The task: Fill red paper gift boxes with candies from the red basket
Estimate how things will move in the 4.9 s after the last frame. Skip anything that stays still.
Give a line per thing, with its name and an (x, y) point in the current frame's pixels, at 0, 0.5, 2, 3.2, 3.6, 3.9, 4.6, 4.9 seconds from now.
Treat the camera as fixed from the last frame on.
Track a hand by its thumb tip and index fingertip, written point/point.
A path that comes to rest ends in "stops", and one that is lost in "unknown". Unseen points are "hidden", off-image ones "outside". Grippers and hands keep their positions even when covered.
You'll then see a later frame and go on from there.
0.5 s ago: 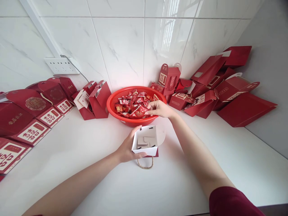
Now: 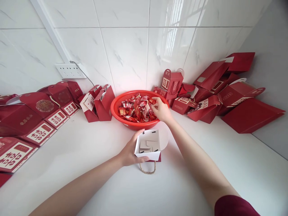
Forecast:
small red wrapped candy: hidden hidden (142, 112) (145, 150) stops
right hand: (153, 107)/(151, 101) (138, 110)/(137, 111) (143, 106)/(152, 111) (142, 119)/(137, 116) (142, 114)/(148, 116) (142, 114)/(146, 117) (141, 124)/(138, 125) (143, 126)/(141, 126)

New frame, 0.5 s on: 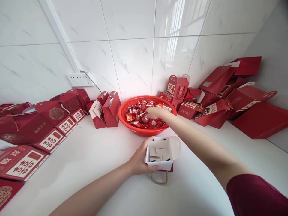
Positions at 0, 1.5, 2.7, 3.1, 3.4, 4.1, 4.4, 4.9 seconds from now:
small red wrapped candy: hidden (152, 117) (159, 157) stops
left hand: (160, 171)/(153, 136) (160, 165)/(150, 134) (161, 165)/(152, 134) (161, 165)/(153, 135) (161, 170)/(153, 137) (161, 167)/(152, 135) stops
right hand: (146, 115)/(144, 116) (153, 111)/(162, 117) (150, 124)/(145, 122) (151, 119)/(157, 121) (152, 120)/(156, 123) (151, 130)/(147, 130) (152, 132)/(150, 132) (138, 128)/(138, 131)

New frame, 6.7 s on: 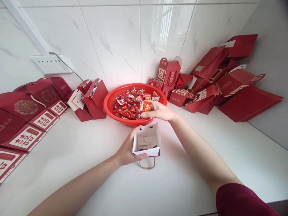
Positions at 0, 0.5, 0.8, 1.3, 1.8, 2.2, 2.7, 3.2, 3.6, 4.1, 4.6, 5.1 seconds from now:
red gift box with rope handle: (147, 140) (146, 141) (146, 141) (146, 142) (148, 144) (148, 144) (146, 146) (144, 149) (143, 147) (146, 152) (148, 154) (148, 151)
red candy with gold lettering: (147, 107) (146, 121) (146, 126) (144, 145) stops
red snack packet with flower print: hidden hidden hidden hidden hidden hidden hidden hidden (134, 101) (148, 97) (157, 103) (174, 113)
left hand: (148, 156)/(141, 126) (148, 157)/(141, 126) (149, 157)/(143, 126) (147, 159)/(137, 127) (148, 159)/(141, 128) (149, 158)/(140, 126) (133, 110)/(124, 109) (135, 111)/(132, 109) (134, 102)/(131, 99) (140, 90)/(133, 93) (153, 155)/(149, 124) (151, 165)/(152, 129)
right hand: (142, 116)/(142, 111) (144, 116)/(141, 118) (145, 121)/(142, 124) (142, 121)/(145, 124) (163, 130)/(163, 133) (157, 133)/(153, 135) unknown

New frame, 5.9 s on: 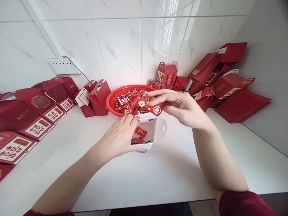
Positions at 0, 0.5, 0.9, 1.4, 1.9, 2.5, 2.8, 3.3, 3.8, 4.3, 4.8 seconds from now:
red gift box with rope handle: (144, 133) (147, 151) (147, 148) (142, 145) (143, 141) (144, 141) (143, 141) (138, 147) (143, 146) (86, 160) (39, 150)
red snack packet with flower print: (149, 104) (140, 137) (142, 143) (142, 143) (142, 143) hidden hidden hidden hidden hidden hidden
left hand: (145, 148)/(142, 122) (142, 167)/(144, 138) (144, 162)/(144, 138) (133, 135)/(131, 129) (128, 153)/(135, 133) (135, 144)/(136, 134) (141, 139)/(139, 125) (135, 134)/(141, 135) (149, 152)/(142, 129) (86, 159)/(81, 138) unknown
right hand: (163, 108)/(151, 107) (152, 134)/(147, 137) (150, 129)/(150, 131) (164, 122)/(162, 126) (164, 150)/(145, 125) (154, 135)/(151, 134) (146, 135)/(143, 123) (144, 140)/(138, 128) (143, 136)/(141, 131) (154, 132)/(152, 127) (151, 133)/(148, 127)

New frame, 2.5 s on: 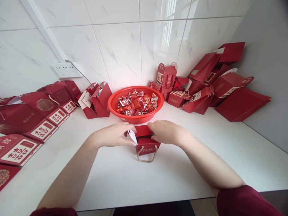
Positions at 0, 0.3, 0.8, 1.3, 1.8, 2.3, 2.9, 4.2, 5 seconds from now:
red gift box with rope handle: (146, 141) (145, 141) (140, 147) (145, 146) (90, 160) (45, 152) outside hidden hidden
left hand: (137, 144)/(137, 134) (143, 139)/(141, 126) (137, 135)/(142, 135) (151, 151)/(143, 130) (90, 159)/(85, 139) unknown
right hand: (155, 135)/(153, 134) (148, 135)/(145, 123) (146, 140)/(139, 129) (145, 136)/(142, 131) (155, 132)/(153, 127) (153, 133)/(150, 127) (152, 133)/(150, 128) unknown

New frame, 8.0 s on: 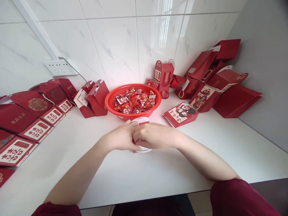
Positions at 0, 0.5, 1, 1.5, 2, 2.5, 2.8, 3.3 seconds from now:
red gift box with double-happiness label: (142, 135) (144, 135) (142, 134) (146, 136) (145, 141) (147, 138) (145, 135) (144, 132)
left hand: (142, 150)/(142, 138) (140, 151)/(144, 135) (134, 138)/(133, 132) (143, 150)/(129, 152) (143, 152)/(130, 152) (151, 149)/(147, 129) (149, 136)/(145, 120) (148, 140)/(133, 116)
right hand: (141, 143)/(143, 149) (158, 126)/(153, 128) (158, 135)/(154, 137) (160, 137)/(153, 135) (146, 131)/(148, 131) (145, 127)/(146, 130) (143, 120)/(143, 125) (149, 114)/(141, 123)

